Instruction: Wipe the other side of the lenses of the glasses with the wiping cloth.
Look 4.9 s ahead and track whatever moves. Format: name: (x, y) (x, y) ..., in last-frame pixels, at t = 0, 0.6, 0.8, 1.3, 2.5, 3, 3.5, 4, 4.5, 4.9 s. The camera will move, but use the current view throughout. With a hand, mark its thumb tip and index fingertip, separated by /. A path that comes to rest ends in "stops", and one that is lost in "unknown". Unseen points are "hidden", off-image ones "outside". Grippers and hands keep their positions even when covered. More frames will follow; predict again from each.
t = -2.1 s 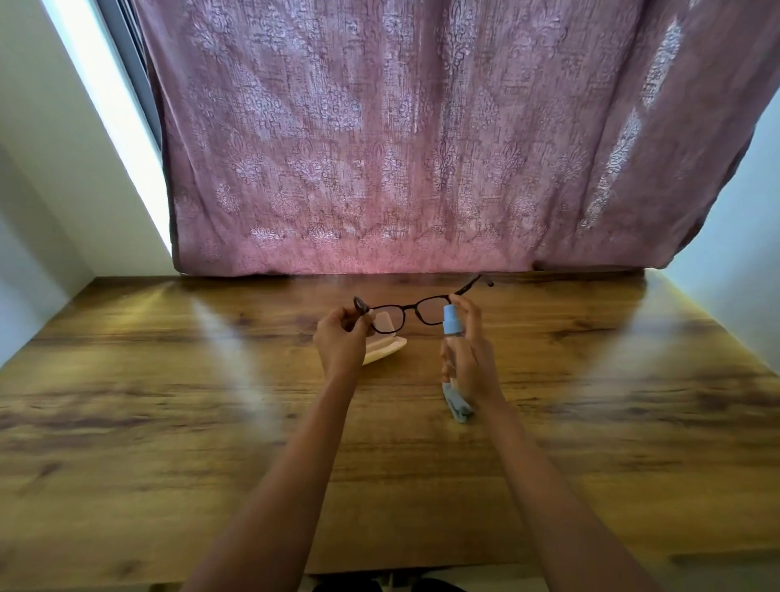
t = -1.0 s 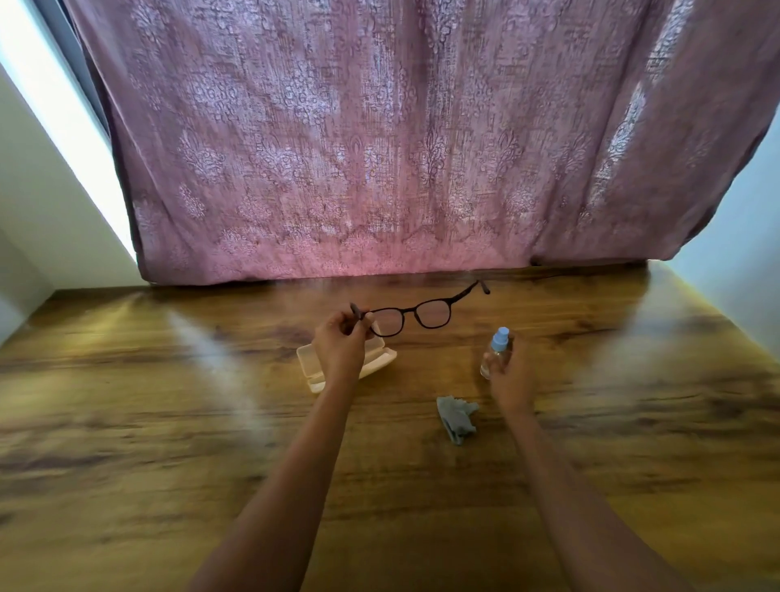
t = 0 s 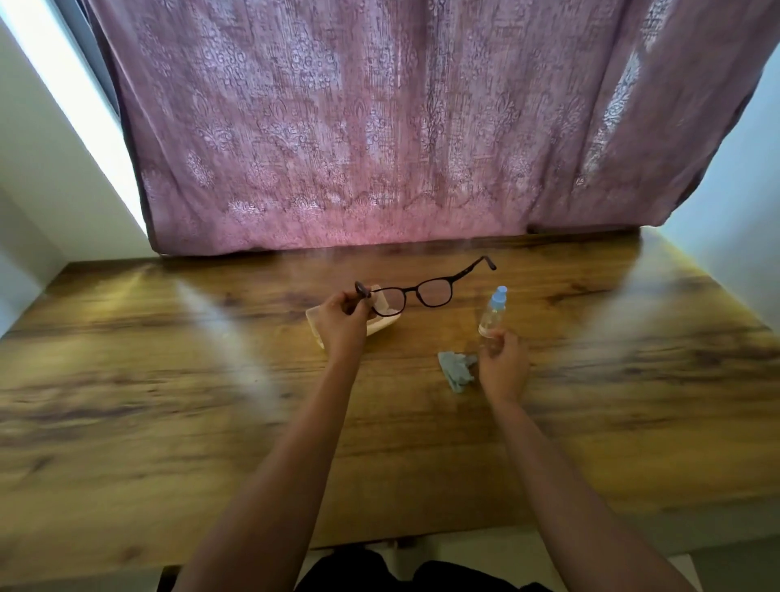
black-framed glasses: (411, 295) (396, 309) (400, 308) (414, 304) (409, 298) stops
grey-green wiping cloth: (457, 370) (446, 363) (438, 344) (407, 321) (382, 305) (380, 307) (377, 307) (389, 302) (394, 303) (393, 320)
left hand: (368, 298)/(367, 293) (352, 312)/(352, 311) (357, 311)/(355, 307) (374, 309)/(371, 309) (363, 305)/(366, 298) (361, 300)/(363, 292) (356, 301)/(360, 296) (360, 303)/(365, 296) stops
right hand: (483, 346)/(488, 335) (447, 366)/(452, 356) (438, 347)/(441, 343) (397, 314)/(399, 312) (382, 333)/(375, 310) (384, 328)/(380, 322) (381, 331)/(378, 320) (397, 342)/(384, 308) (400, 324)/(392, 300) (395, 318)/(392, 312)

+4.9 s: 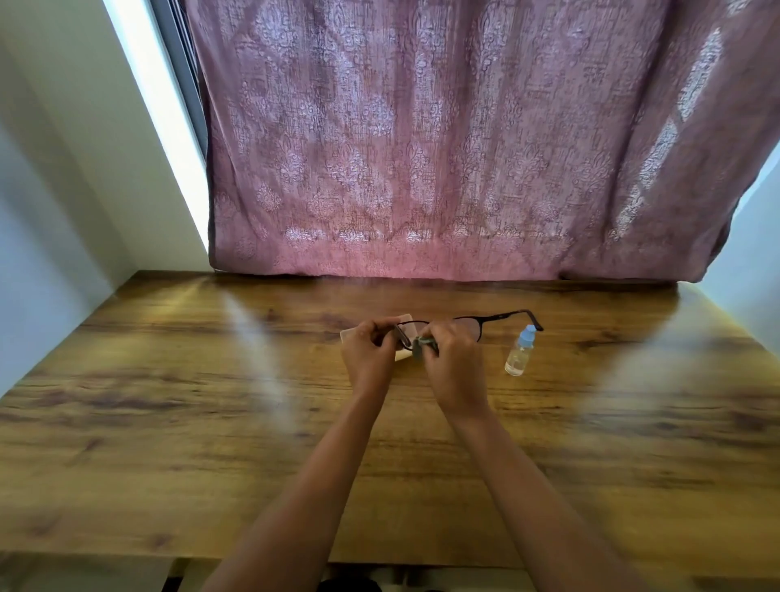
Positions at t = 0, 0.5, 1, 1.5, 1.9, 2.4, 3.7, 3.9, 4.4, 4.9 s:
black-framed glasses: (441, 326) (442, 327) (441, 329) (442, 328) (435, 326) (433, 326) (424, 323) (430, 325) stops
grey-green wiping cloth: (424, 345) (427, 330) (424, 332) (423, 327) (419, 325) (411, 328) (433, 332) (458, 320) (461, 338) (460, 334)
right hand: (426, 343)/(424, 337) (428, 335)/(426, 332) (425, 334)/(425, 327) (420, 334)/(421, 333) (419, 338)/(420, 333) (413, 333)/(414, 329) (438, 341)/(437, 330) (466, 328)/(471, 314) (458, 352)/(459, 334) (464, 347)/(463, 335)

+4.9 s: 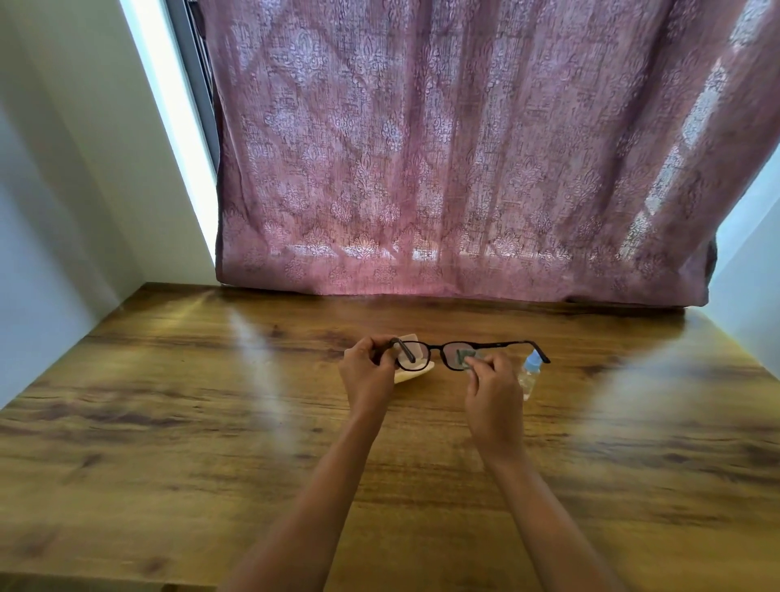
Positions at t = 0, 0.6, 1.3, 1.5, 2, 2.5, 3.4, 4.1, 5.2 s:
black-framed glasses: (435, 353) (437, 349) (436, 349) (446, 348) (452, 348) (448, 346) (444, 353) (445, 352) (418, 336)
grey-green wiping cloth: (467, 358) (467, 340) (459, 350) (473, 339) (471, 343) (468, 345) (465, 352) (474, 343) (491, 384)
left hand: (392, 348)/(396, 340) (395, 346)/(398, 338) (393, 341)/(397, 334) (397, 346)/(405, 337) (406, 341)/(410, 333) (405, 337)/(406, 330) (402, 343)/(403, 338) (402, 347)/(404, 339) (415, 322)/(411, 322)
right hand: (470, 371)/(469, 359) (467, 356)/(467, 341) (459, 370)/(461, 351) (467, 363)/(470, 339) (469, 366)/(470, 341) (468, 368)/(468, 344) (468, 378)/(466, 352) (475, 366)/(476, 340) (504, 375)/(502, 367)

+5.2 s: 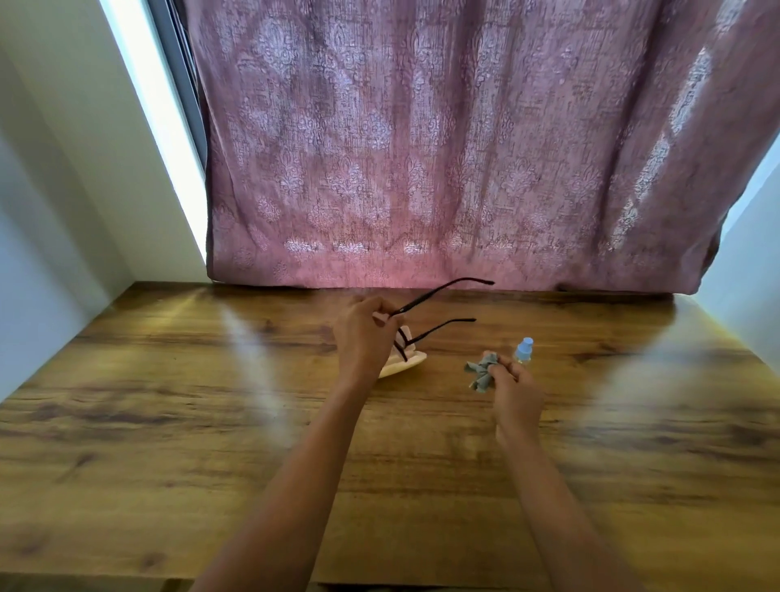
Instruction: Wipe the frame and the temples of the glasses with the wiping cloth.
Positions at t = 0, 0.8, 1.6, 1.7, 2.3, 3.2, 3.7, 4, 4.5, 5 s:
black-framed glasses: (408, 327) (425, 330) (420, 327) (422, 328) (421, 334) (424, 331) (417, 332) (398, 330) (379, 338) (379, 363)
grey-green wiping cloth: (481, 372) (482, 323) (447, 332) (463, 333) (491, 338) (489, 337) (480, 332) (488, 342) (503, 390) (499, 376)
left hand: (405, 313)/(401, 314) (415, 326)/(419, 316) (417, 325)/(420, 317) (416, 326)/(418, 317) (408, 332)/(415, 320) (415, 325)/(418, 317) (410, 315)/(415, 307) (397, 302)/(399, 295) (362, 286)/(370, 287) (369, 316)/(380, 325)
right hand: (494, 364)/(492, 356) (491, 325)/(478, 309) (446, 327)/(440, 304) (460, 327)/(459, 313) (492, 334)/(493, 321) (488, 330)/(484, 312) (485, 328)/(476, 309) (495, 326)/(493, 311) (497, 349)/(487, 346) (489, 326)/(472, 352)

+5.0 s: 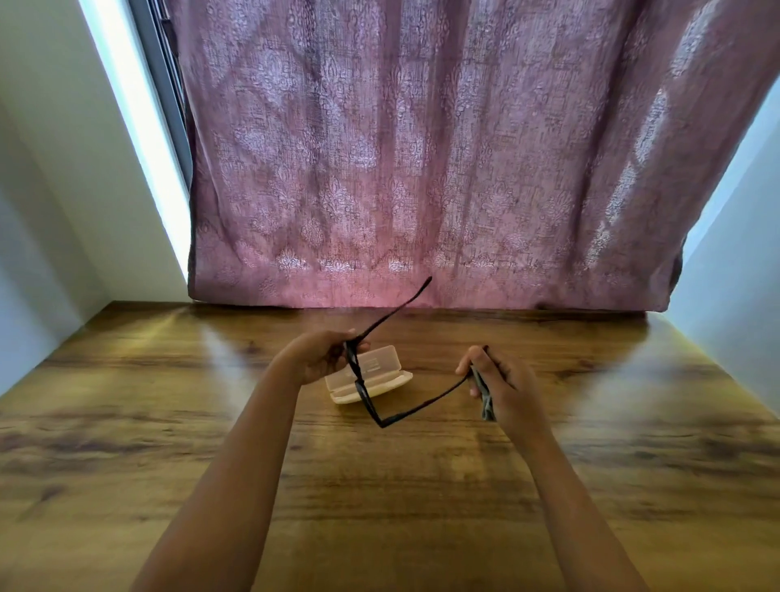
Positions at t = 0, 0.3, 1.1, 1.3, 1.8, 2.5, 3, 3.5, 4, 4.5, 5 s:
black-framed glasses: (366, 385) (393, 377) (399, 368) (404, 372) (399, 366) (400, 355) (405, 362) (407, 366) (405, 367) (398, 365) (394, 366)
grey-green wiping cloth: (485, 397) (484, 390) (489, 376) (492, 356) (420, 370) (446, 365) (460, 370) (444, 383) (448, 379) (463, 367) (452, 374)
left hand: (355, 337)/(367, 345) (350, 333)/(358, 344) (396, 356)/(396, 353) (397, 361)/(396, 362) (397, 357)/(396, 360) (388, 347)/(390, 346) (393, 351)/(396, 350) (397, 358)/(399, 357) (395, 359)/(397, 356) (382, 357)/(388, 352) (382, 354)/(386, 351)
right hand: (474, 347)/(459, 373) (472, 336)/(459, 367) (483, 328)/(468, 348) (505, 325)/(505, 325) (440, 366)/(424, 351) (459, 355)/(440, 341) (474, 363)/(453, 348) (458, 368)/(438, 354) (459, 366)/(440, 353) (486, 357)/(464, 342) (466, 367)/(446, 354)

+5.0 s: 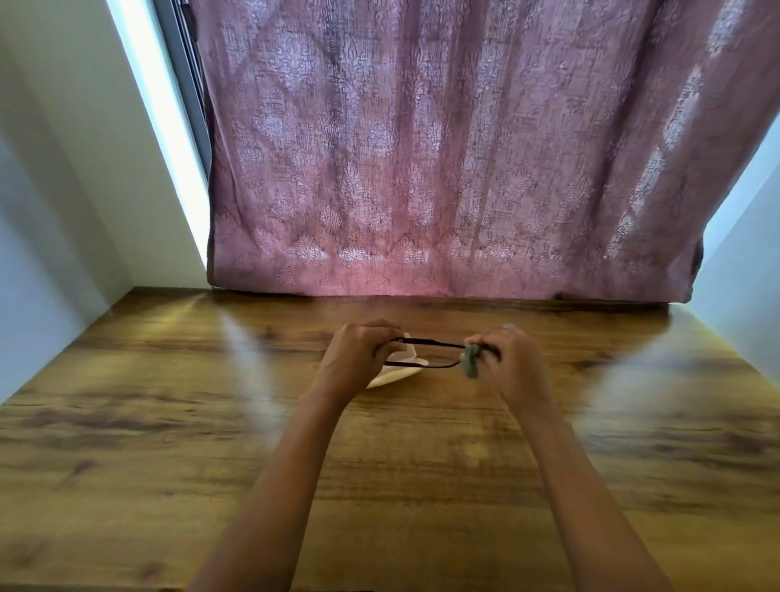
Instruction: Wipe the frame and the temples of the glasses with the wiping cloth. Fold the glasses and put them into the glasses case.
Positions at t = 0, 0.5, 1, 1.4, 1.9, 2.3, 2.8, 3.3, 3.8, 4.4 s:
black-framed glasses: (411, 352) (382, 345) (397, 348) (422, 352) (433, 349) (430, 353) (433, 354) (432, 356) (434, 350) (439, 341)
grey-green wiping cloth: (470, 360) (486, 381) (468, 431) stops
left hand: (400, 340)/(404, 336) (360, 330)/(366, 322) (362, 332)/(372, 330) (383, 334)/(396, 333) (390, 333)/(388, 311) (384, 334)/(376, 305) (390, 337)/(394, 310) (401, 358)/(405, 329) (392, 335)/(393, 333) (346, 346)/(333, 346)
right hand: (484, 354)/(464, 341) (499, 376)/(494, 360) (480, 411)/(475, 399) (475, 353)/(473, 340) (486, 342)/(492, 326) (476, 356)/(472, 345) (479, 356)/(476, 346) (483, 358)/(480, 350) (482, 340)/(472, 333) (485, 341)/(480, 337)

